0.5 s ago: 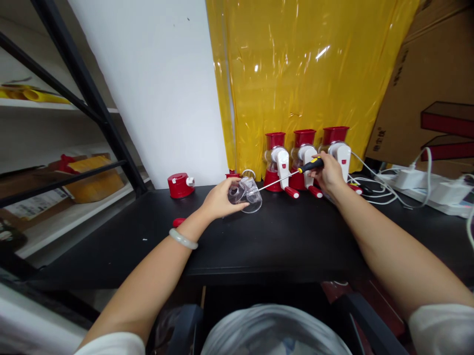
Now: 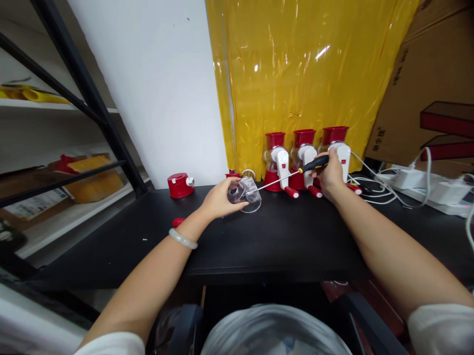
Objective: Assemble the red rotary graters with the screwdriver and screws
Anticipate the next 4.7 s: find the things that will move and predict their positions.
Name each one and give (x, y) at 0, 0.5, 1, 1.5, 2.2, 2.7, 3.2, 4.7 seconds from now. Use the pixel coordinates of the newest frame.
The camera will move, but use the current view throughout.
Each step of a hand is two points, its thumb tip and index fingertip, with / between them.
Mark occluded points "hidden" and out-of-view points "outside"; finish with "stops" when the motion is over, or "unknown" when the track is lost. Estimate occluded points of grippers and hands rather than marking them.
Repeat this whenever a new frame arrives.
right hand: (330, 147)/(318, 157) (322, 148)/(321, 154) (327, 151)/(319, 154) (329, 148)/(319, 155) (331, 148)/(318, 155) (320, 154)/(315, 153) (325, 152)/(315, 154) (315, 151)/(316, 158)

